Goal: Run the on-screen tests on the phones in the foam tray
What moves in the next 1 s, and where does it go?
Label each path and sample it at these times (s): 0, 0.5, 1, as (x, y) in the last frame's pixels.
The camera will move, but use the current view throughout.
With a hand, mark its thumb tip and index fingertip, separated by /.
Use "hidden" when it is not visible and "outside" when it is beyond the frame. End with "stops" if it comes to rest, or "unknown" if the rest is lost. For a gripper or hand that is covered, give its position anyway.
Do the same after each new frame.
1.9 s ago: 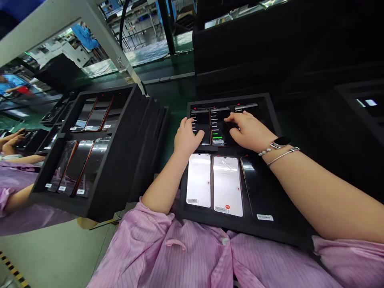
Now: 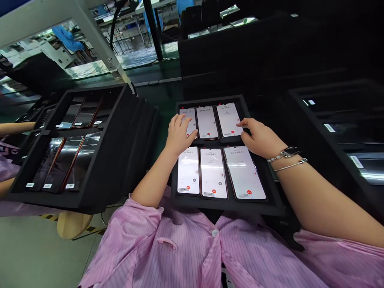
left hand: (195, 131)/(191, 120) (193, 135)/(192, 128) (189, 129)/(189, 124)
right hand: (243, 134)/(239, 125) (223, 132)/(214, 125) (280, 188)/(270, 185)

